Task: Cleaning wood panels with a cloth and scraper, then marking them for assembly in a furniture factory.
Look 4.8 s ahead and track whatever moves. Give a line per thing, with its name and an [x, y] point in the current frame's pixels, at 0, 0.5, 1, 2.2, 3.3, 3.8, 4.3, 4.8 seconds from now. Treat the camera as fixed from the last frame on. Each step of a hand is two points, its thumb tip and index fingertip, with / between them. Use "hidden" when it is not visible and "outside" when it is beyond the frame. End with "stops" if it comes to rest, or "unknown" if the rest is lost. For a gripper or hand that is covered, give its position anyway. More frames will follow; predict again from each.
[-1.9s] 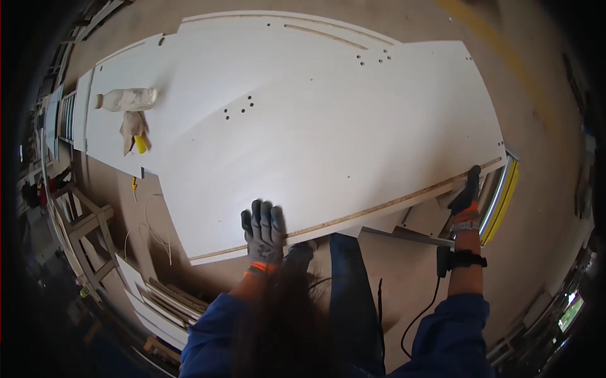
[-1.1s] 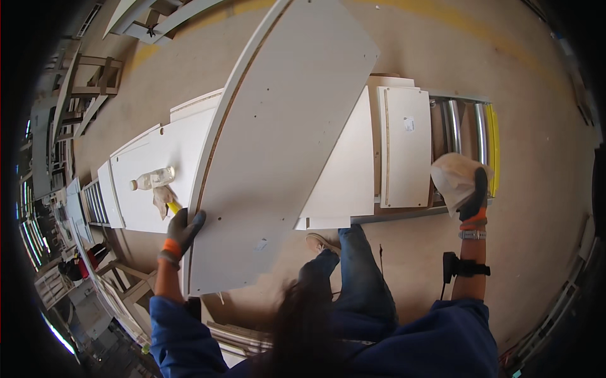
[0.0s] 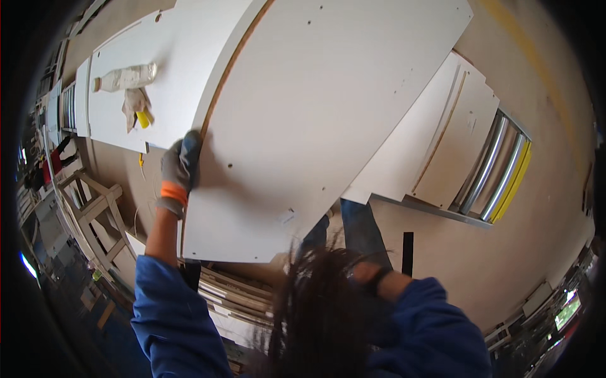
white grooved wood panel: [317, 104] [307, 101] [308, 90] [324, 114] [200, 332] outside [192, 372] [175, 360]
white cloth: [459, 65] [406, 48] [354, 177] [348, 219] hidden hidden hidden hidden
left hand: [193, 136]/[191, 142] [186, 128]/[183, 137] [180, 125]/[180, 128] [193, 127]/[187, 133] outside outside outside outside
right hand: [291, 264]/[276, 247] [392, 69]/[391, 61] [332, 181]/[333, 168] [353, 200]/[343, 201] [287, 249]/[270, 243] [251, 347]/[242, 341] [206, 340]/[205, 336] [171, 330]/[178, 329]

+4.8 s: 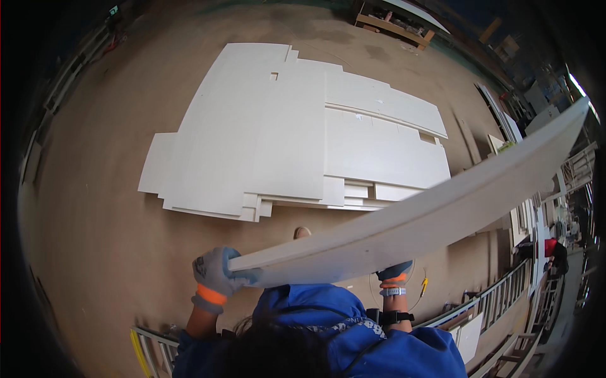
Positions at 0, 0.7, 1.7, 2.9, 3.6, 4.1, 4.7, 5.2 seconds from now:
white grooved wood panel: [417, 227] [364, 142] [361, 129] stops
white cloth: hidden hidden [406, 194] [387, 169] [382, 171] [390, 170] [394, 173] [386, 174]
left hand: [257, 279]/[235, 257] [292, 166]/[277, 182] [330, 165]/[327, 183] [335, 207]/[333, 211] [328, 207]/[334, 206] [332, 202]/[333, 210] [336, 208]/[335, 216] [334, 207]/[333, 210]
right hand: [404, 246]/[395, 236] [394, 188]/[380, 187] [396, 172]/[393, 182] [381, 158]/[390, 164] [378, 160]/[384, 163] [380, 160]/[390, 163] [382, 161]/[390, 167] [379, 162]/[386, 163]

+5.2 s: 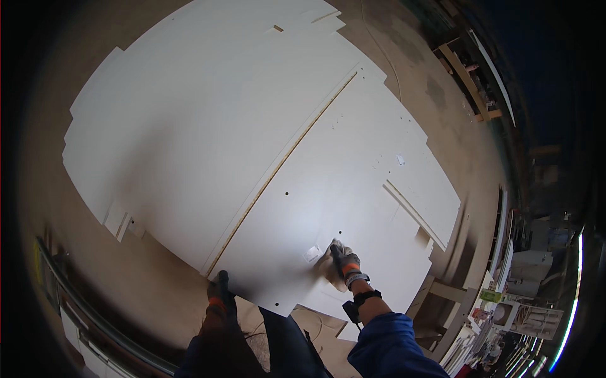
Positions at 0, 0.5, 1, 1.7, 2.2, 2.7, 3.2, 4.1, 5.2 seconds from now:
white cloth: [330, 266] [330, 264] [332, 267] [340, 266] [345, 264] [346, 265] [344, 341] outside outside
left hand: [223, 272]/[224, 271] [222, 271]/[223, 272] [221, 272]/[222, 271] [225, 271]/[225, 272] [215, 263]/[209, 265] [217, 263]/[213, 264] [184, 309]/[180, 312] [270, 321]/[259, 319] [272, 267]/[259, 259]
right hand: [332, 246]/[344, 248] [333, 245]/[344, 248] [332, 246]/[343, 249] [337, 245]/[350, 252] [339, 243]/[353, 249] [340, 239]/[351, 249] [363, 327]/[355, 328] outside outside

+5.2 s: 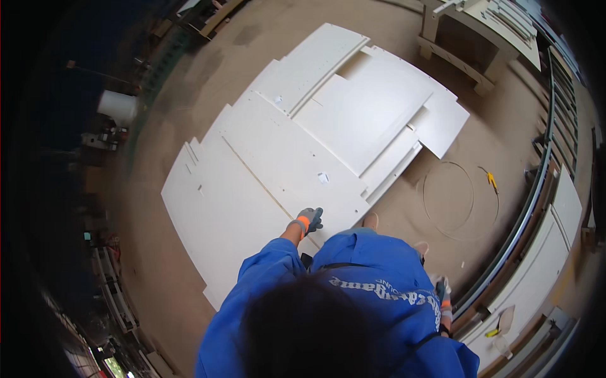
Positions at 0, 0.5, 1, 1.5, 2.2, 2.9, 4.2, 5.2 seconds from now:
white cloth: [437, 285] [430, 286] [434, 303] [431, 333] [427, 320] [385, 338] [427, 354] [438, 303]
left hand: [320, 209]/[318, 215] [312, 204]/[310, 211] [322, 219]/[315, 224] [346, 213]/[323, 193] [355, 214]/[348, 217] [437, 215]/[436, 210] unknown
right hand: [444, 272]/[439, 268] [440, 280]/[433, 278] [435, 297]/[435, 294] [435, 331]/[437, 331] [438, 318]/[435, 312] [390, 349]/[389, 340] [431, 363]/[420, 356] [438, 313]/[429, 303]

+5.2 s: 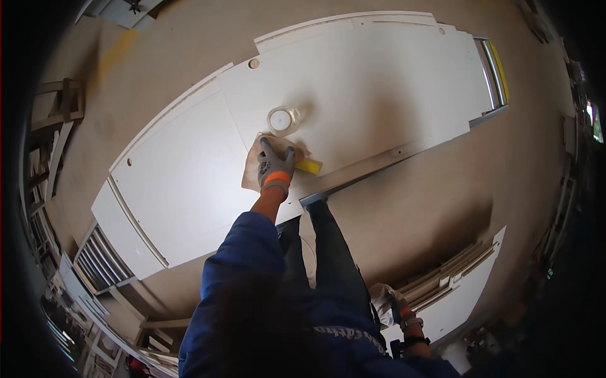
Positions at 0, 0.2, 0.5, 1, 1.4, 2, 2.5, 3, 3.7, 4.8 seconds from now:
white cloth: [382, 301] [386, 288] [393, 256] [395, 246] [393, 252] [391, 251] [394, 252] [385, 252] [396, 285] [423, 246]
beige cloth: [263, 163] [261, 164] [219, 176] [186, 206] [186, 206] [186, 206] [184, 208] [162, 262] [406, 232] [525, 182]
yellow-handled scraper: [306, 165] [305, 166] [250, 208] [206, 205] stops
clear plastic bottle: [284, 119] [284, 119] [284, 119] [284, 119] [242, 133] [193, 154] stops
left hand: [295, 151]/[262, 140] [293, 146]/[262, 136] [234, 183]/[213, 178] [300, 146]/[269, 100] [240, 141]/[219, 131] [184, 175]/[152, 170] [199, 195]/[186, 188] [155, 260]/[165, 250] [412, 195]/[413, 192] [519, 115]/[517, 116]
right hand: [387, 292]/[386, 294] [395, 279]/[394, 279] [398, 248]/[397, 251] [400, 237]/[398, 237] [399, 242]/[394, 242] [395, 240]/[394, 238] [398, 243]/[396, 240] [390, 241]/[388, 238] [409, 275]/[399, 275] [434, 235]/[427, 231]

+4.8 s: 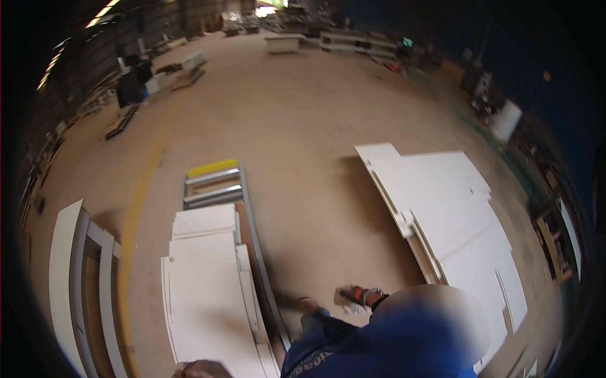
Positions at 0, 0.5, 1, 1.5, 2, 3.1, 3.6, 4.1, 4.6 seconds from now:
white cloth: [348, 300] [323, 258] [272, 237] [286, 240] [305, 244] [264, 254] [270, 248] [271, 267] [272, 261]
beige cloth: [202, 369] [192, 344] [201, 365] [216, 355] [232, 349] [249, 349] outside [201, 362] outside
left hand: [179, 367]/[181, 362] [187, 365]/[185, 357] outside [236, 339]/[227, 353] [230, 328]/[217, 336] [232, 331]/[225, 338] outside [187, 345]/[180, 351] outside
right hand: [336, 293]/[336, 294] [308, 253]/[311, 256] [260, 233]/[264, 234] [272, 239]/[276, 236] [296, 247]/[298, 243] [252, 257]/[260, 256] [256, 250]/[264, 249] [257, 261]/[265, 261] [259, 256]/[267, 254]

